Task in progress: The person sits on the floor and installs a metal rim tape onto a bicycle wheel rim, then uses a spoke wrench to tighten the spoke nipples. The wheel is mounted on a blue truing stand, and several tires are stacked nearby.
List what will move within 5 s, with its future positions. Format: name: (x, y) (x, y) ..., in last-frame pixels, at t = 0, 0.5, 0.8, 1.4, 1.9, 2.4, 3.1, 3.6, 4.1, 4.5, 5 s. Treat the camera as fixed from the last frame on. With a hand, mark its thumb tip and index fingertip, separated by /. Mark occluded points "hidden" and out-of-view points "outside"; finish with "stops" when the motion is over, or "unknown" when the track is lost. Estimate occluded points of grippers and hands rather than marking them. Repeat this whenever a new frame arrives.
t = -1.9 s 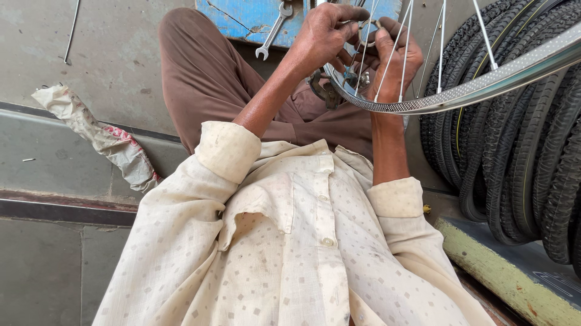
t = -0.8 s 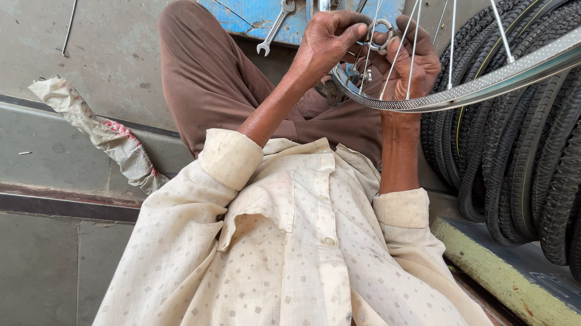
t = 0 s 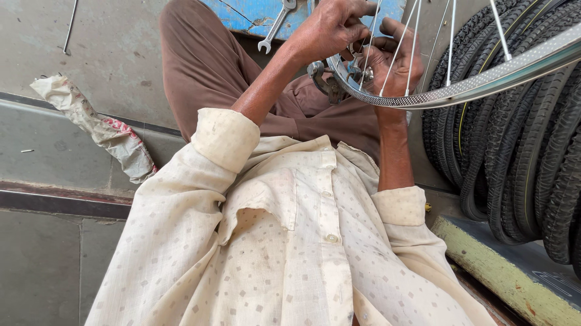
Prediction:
spoked metal bicycle wheel: (445, 53) (442, 56) (443, 60) (443, 64) (466, 6) outside outside outside outside outside (471, 20)
ring-shaped metal spoke wrench: (360, 47) (355, 62) (355, 65) (357, 74) hidden hidden (380, 78) hidden hidden hidden (375, 75)
left hand: (364, 28)/(377, 5) (358, 49)/(366, 31) (357, 55)/(355, 53) (361, 63)/(343, 56) (375, 55)/(362, 47) (377, 62)/(360, 51) (387, 73)/(396, 65) (374, 70)/(356, 56) (376, 57)/(360, 49) (377, 69)/(379, 63) (365, 73)/(363, 50)
right hand: (364, 47)/(377, 31) (364, 59)/(366, 53) (360, 61)/(367, 55) (367, 79)/(371, 63) (374, 70)/(368, 56) (379, 75)/(378, 64) (400, 92)/(381, 83) (383, 90)/(372, 67) (380, 72)/(370, 63) (380, 74)/(374, 72) (382, 86)/(385, 65)

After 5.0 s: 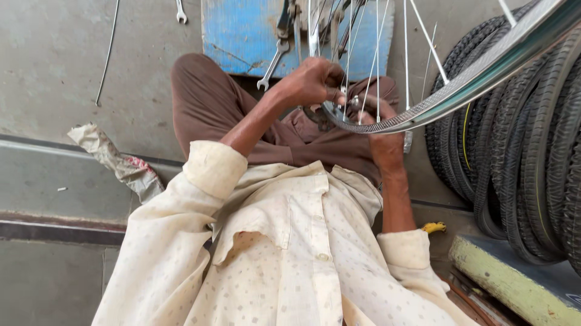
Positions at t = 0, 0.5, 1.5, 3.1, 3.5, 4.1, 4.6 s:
spoked metal bicycle wheel: (418, 54) (411, 73) (426, 31) (415, 81) (399, 67) (417, 78) (410, 67)
ring-shaped metal spoke wrench: (352, 104) (338, 97) (337, 84) hidden hidden hidden hidden
left hand: (344, 103)/(342, 83) (338, 95)/(334, 64) (351, 68)/(335, 28) (346, 47)/(337, 46) (306, 43)/(298, 42) (306, 68)/(320, 89) (300, 75)/(315, 94)
right hand: (359, 113)/(360, 95) (340, 101)/(342, 83) (330, 101)/(339, 67) (382, 115)/(383, 109) (448, 133)/(444, 101) (337, 135)/(343, 119) (428, 150)/(432, 116)

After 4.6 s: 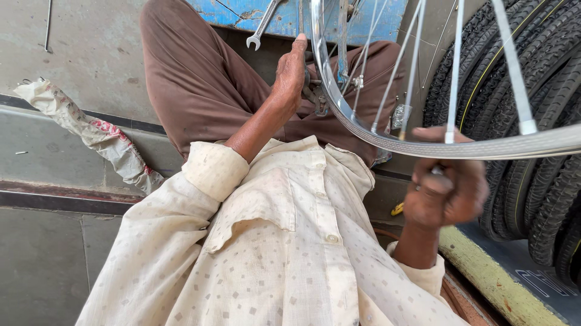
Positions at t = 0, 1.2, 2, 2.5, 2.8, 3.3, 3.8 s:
right hand: (442, 177)/(453, 137) (333, 136)/(336, 123) (338, 127)/(345, 110) (448, 158)/(451, 134) (337, 119)/(346, 102) (345, 117)/(351, 99) (347, 130)/(379, 97)

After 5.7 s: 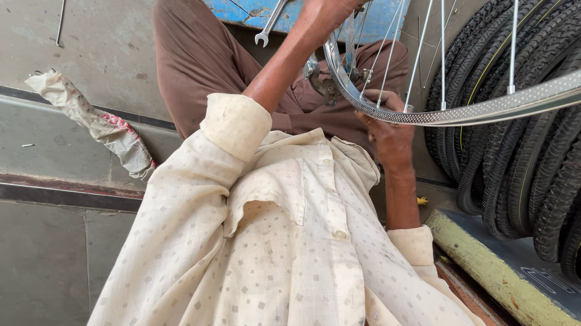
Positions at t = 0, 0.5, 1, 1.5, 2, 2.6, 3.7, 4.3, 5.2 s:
spoked metal bicycle wheel: (445, 59) (443, 61) (441, 63) (439, 64) (442, 66) (441, 68) (431, 62) (419, 64) outside
ring-shaped metal spoke wrench: hidden (364, 60) (353, 65) (353, 67) (354, 69) (354, 68) (360, 81) (379, 94) hidden
right hand: (360, 108)/(365, 94) (372, 57)/(380, 43) (357, 69)/(362, 56) (358, 68)/(364, 52) (364, 71)/(360, 51) (360, 72)/(357, 52) (371, 59)/(357, 67) (395, 81)/(386, 73) (554, 152)/outside

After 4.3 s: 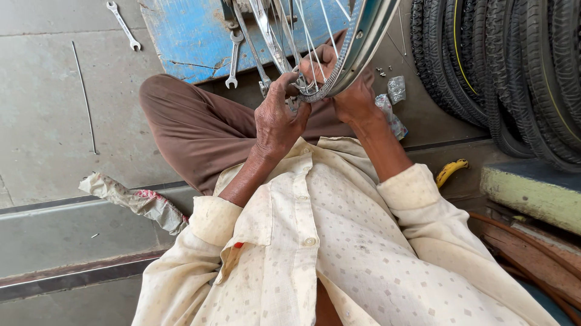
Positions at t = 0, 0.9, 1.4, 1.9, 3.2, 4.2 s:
spoked metal bicycle wheel: (327, 41) outside outside outside outside outside
left hand: (307, 101)/(293, 74) (364, 19)/outside (362, 23)/(367, 5) outside outside outside
right hand: (306, 65)/(303, 62) (393, 59)/(420, 42) (372, 47)/(395, 16) (394, 24)/outside (394, 18)/outside (403, 20)/outside

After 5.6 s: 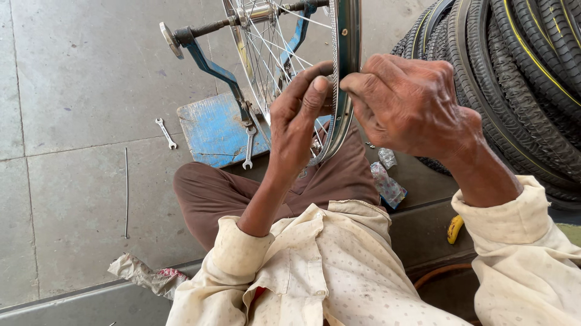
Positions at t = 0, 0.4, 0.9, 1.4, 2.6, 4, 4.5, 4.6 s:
spoked metal bicycle wheel: (289, 45) (303, 81) (345, 104) (349, 103) (348, 93) (302, 46) (298, 39) (297, 38)
left hand: (324, 84)/(331, 64) (329, 72)/(332, 63) (326, 72)/(325, 57) (319, 73)/(316, 55) (327, 67)/(324, 51) (330, 65)/(328, 44) stops
right hand: (349, 91)/(351, 78) (365, 86)/(364, 78) (371, 85)/(366, 77) (374, 80)/(369, 70) (377, 73)/(377, 58) (355, 71)/(361, 55) (349, 72)/(351, 58) (355, 78)/(358, 60)

